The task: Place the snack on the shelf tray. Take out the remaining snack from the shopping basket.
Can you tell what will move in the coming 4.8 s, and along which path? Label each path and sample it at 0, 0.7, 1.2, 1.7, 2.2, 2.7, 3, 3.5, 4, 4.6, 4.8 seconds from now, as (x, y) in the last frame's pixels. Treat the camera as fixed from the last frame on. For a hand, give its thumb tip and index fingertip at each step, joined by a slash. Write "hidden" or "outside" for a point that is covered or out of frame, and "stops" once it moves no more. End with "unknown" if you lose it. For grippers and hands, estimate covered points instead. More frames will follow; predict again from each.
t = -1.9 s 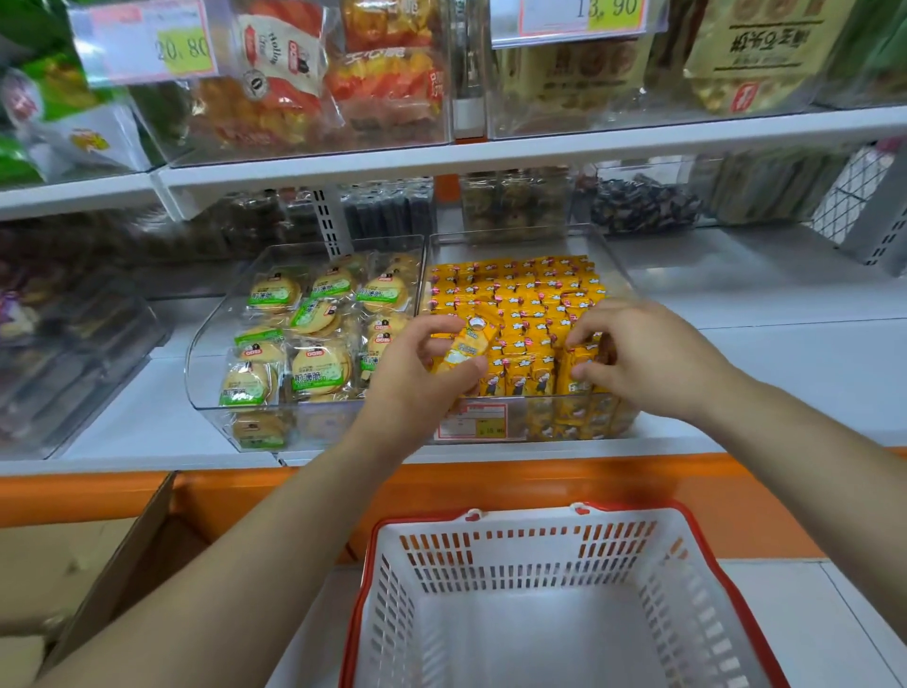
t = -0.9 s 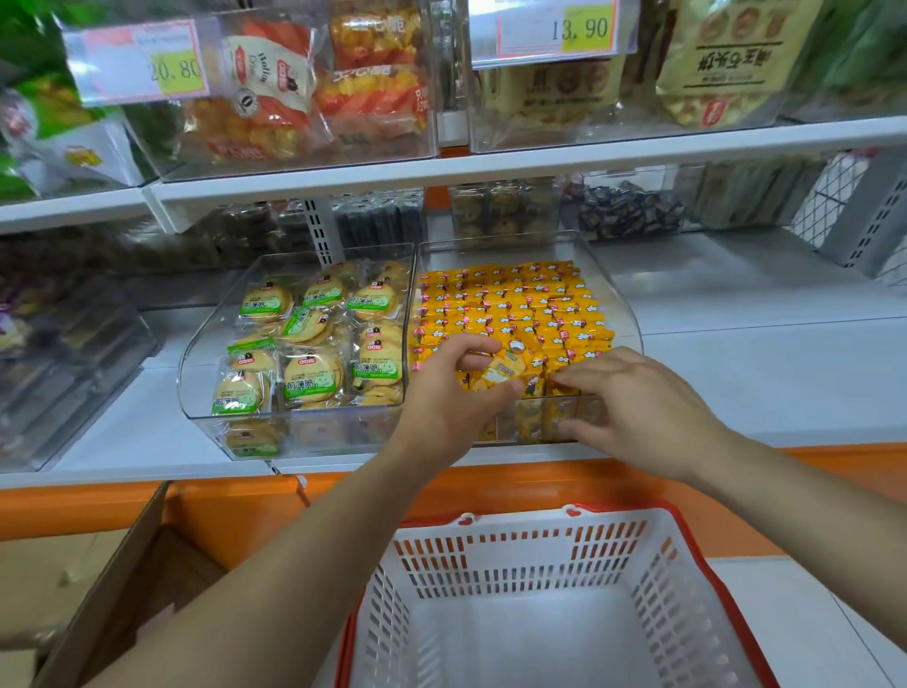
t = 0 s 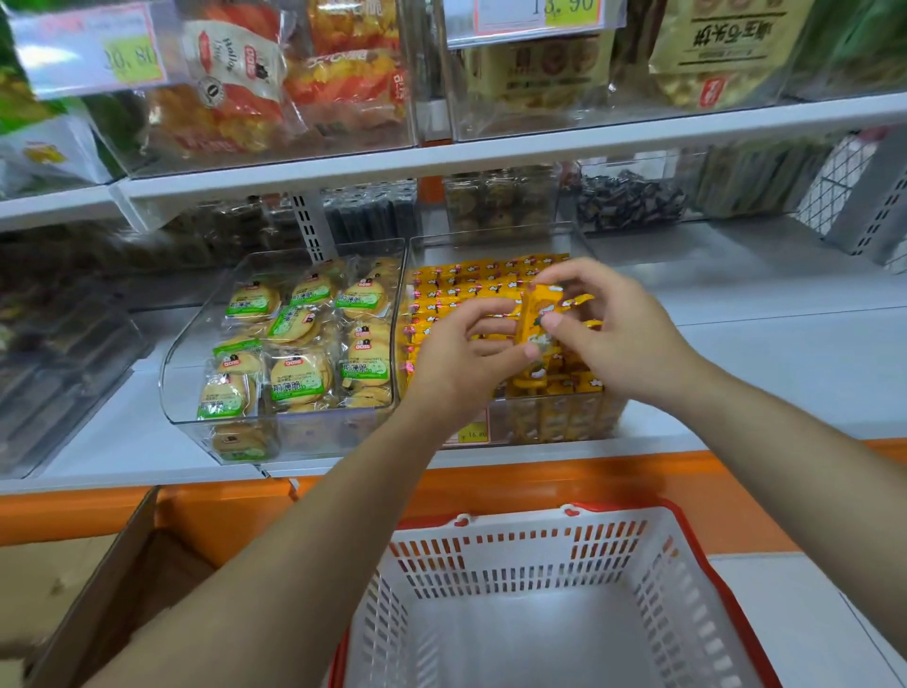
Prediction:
yellow snack packet: (536, 335) (538, 352) (525, 376) (527, 386) hidden hidden hidden hidden hidden hidden hidden
yellow snack packet: hidden hidden hidden hidden outside outside outside outside outside (426, 663) (423, 660)
yellow snack packet: hidden hidden hidden hidden outside outside outside outside (428, 684) (400, 653) (402, 650)
yellow snack packet: hidden hidden hidden hidden outside outside outside outside (413, 676) (380, 661) (378, 658)
white shopping basket with red rim: (536, 624) (536, 624) (536, 624) (536, 624) (536, 624) (567, 657) (555, 659) (556, 678) outside stops
left hand: (532, 347)/(516, 306) (515, 350)/(517, 355) (520, 338)/(518, 341) (520, 357)/(523, 359) (447, 563)/(440, 528) outside/(349, 679) outside/(351, 680) (364, 687)/(343, 671) outside/(415, 590) (455, 652)/(411, 602) (446, 642)/(417, 615)
right hand: (543, 314)/(531, 283) (550, 345)/(539, 315) (524, 389)/(513, 362) (530, 402)/(519, 376) (493, 518)/(499, 515) outside outside outside (409, 640)/(410, 599) (409, 639)/(417, 608) (403, 615)/(411, 594)

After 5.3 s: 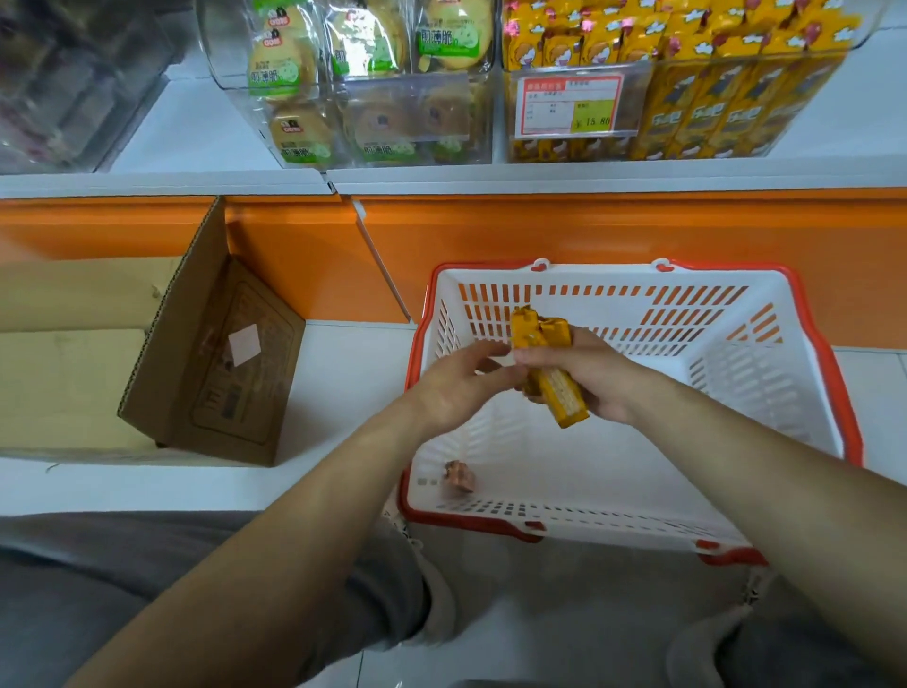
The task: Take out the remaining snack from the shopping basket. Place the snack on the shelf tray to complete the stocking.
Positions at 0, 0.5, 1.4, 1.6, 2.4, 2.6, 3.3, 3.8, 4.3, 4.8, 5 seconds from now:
yellow snack packet: (558, 383) (601, 421) (637, 248) (664, 160) outside outside outside outside (645, 15) hidden hidden
yellow snack packet: (540, 355) (585, 396) (602, 226) (627, 144) outside outside outside outside outside outside outside
yellow snack packet: (526, 340) (572, 382) (585, 195) (603, 99) outside outside outside outside outside (566, 13) (540, 17)
pink snack packet: (458, 478) (473, 424) (540, 190) (539, 42) outside outside outside outside outside outside outside
left hand: (525, 367)/(514, 349) (472, 489)/(472, 462) (643, 218)/(578, 221) (619, 140)/(594, 123) outside outside outside outside outside (619, 55)/(595, 12) (586, 16)/outside
right hand: (508, 357)/(507, 336) (551, 402)/(566, 379) (603, 165)/(571, 196) (630, 102)/(583, 120) outside outside (669, 17)/outside (658, 20)/outside (629, 107)/(637, 51) outside outside

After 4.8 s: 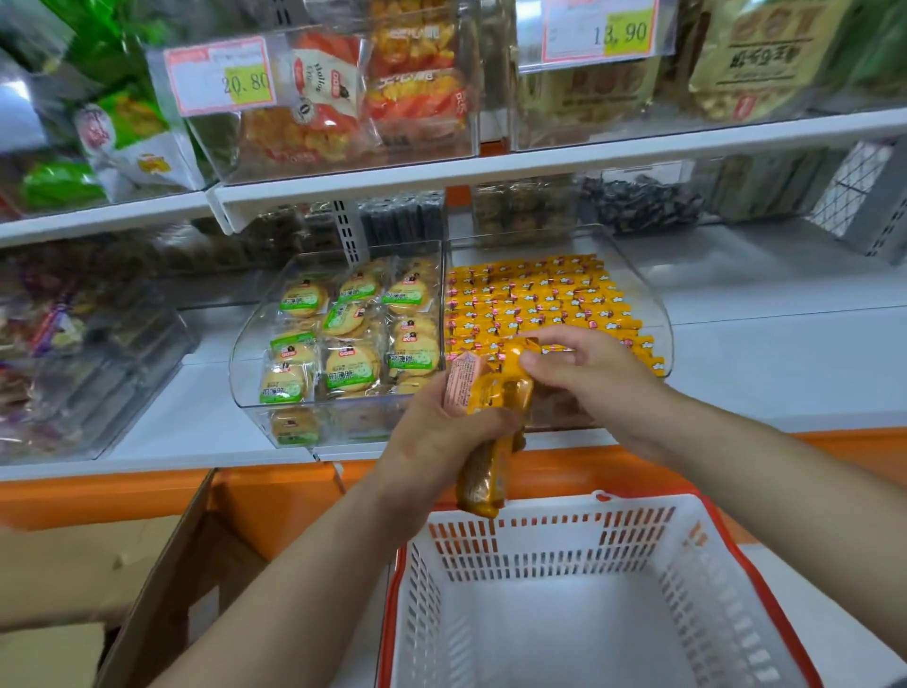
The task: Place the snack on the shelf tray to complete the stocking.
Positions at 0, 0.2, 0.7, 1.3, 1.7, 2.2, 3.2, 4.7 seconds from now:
yellow snack packet: (510, 404) (535, 373) (532, 376) (545, 327) (512, 354) (517, 368) hidden hidden
yellow snack packet: (482, 440) (468, 429) (465, 416) (401, 393) (395, 389) (410, 395) (473, 408) (494, 350)
pink snack packet: (462, 383) (433, 377) (420, 374) (360, 352) (353, 343) (368, 350) (431, 369) (422, 356)
left hand: (521, 421)/(503, 383) (497, 394)/(477, 372) (494, 379)/(444, 360) (425, 356)/(377, 338) (413, 349)/(373, 333) (429, 355)/(381, 332) (467, 395)/(456, 380) (455, 370)/(444, 360)
right hand: (520, 351)/(510, 338) (561, 342)/(534, 316) (543, 352)/(567, 338) (535, 331)/(562, 282) (510, 377)/(504, 336) (517, 377)/(513, 345) (510, 374)/(508, 343) (504, 349)/(506, 329)

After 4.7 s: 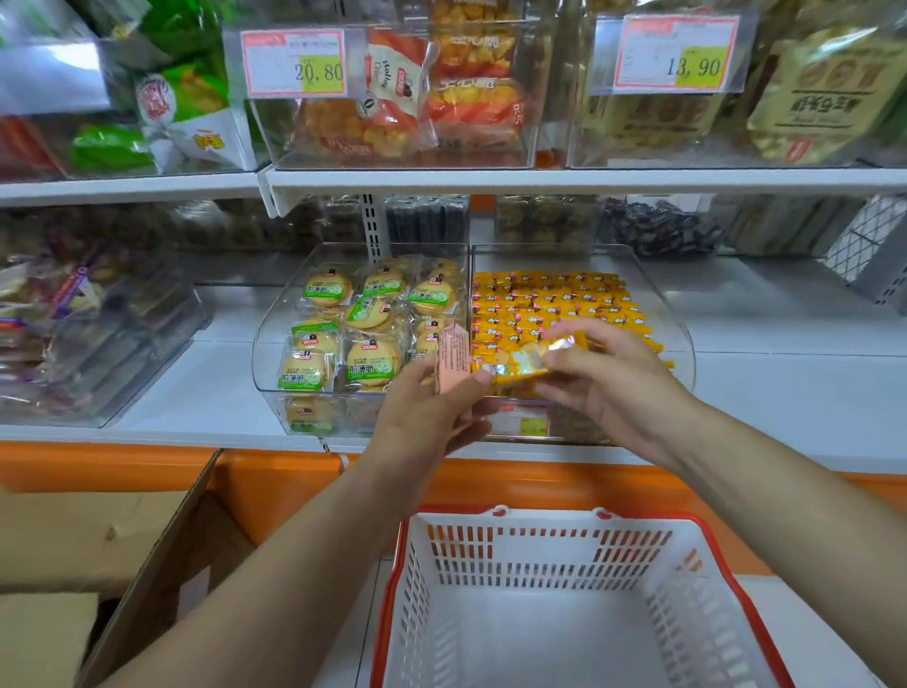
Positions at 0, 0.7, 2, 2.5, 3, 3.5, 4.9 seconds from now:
pink snack packet: (453, 359) (427, 357) (496, 387) (497, 371) (492, 366) (526, 335) hidden
left hand: (486, 375)/(474, 365) (446, 369)/(434, 350) (520, 402)/(491, 374) (490, 369)/(480, 351) (491, 371)/(474, 323) (467, 378)/(462, 369) (489, 386)/(493, 356)
right hand: (537, 360)/(541, 341) (512, 382)/(507, 344) (506, 355)/(502, 356) (521, 400)/(526, 367) (508, 387)/(498, 353) (526, 327)/(540, 299) (495, 300)/(501, 308)

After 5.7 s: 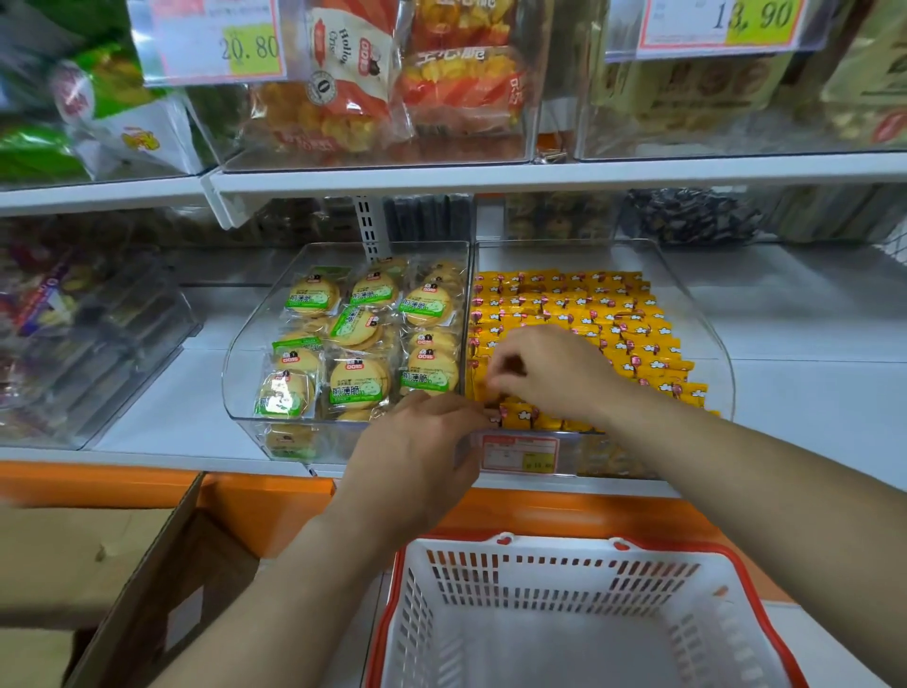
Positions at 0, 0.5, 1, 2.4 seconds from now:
left hand: (482, 436)/(496, 411) (563, 419)/(557, 367) (558, 358)/(553, 319) (569, 286)/(555, 266)
right hand: (482, 377)/(486, 381) (592, 391)/(598, 344) (574, 360)/(581, 320) (580, 293)/(585, 272)

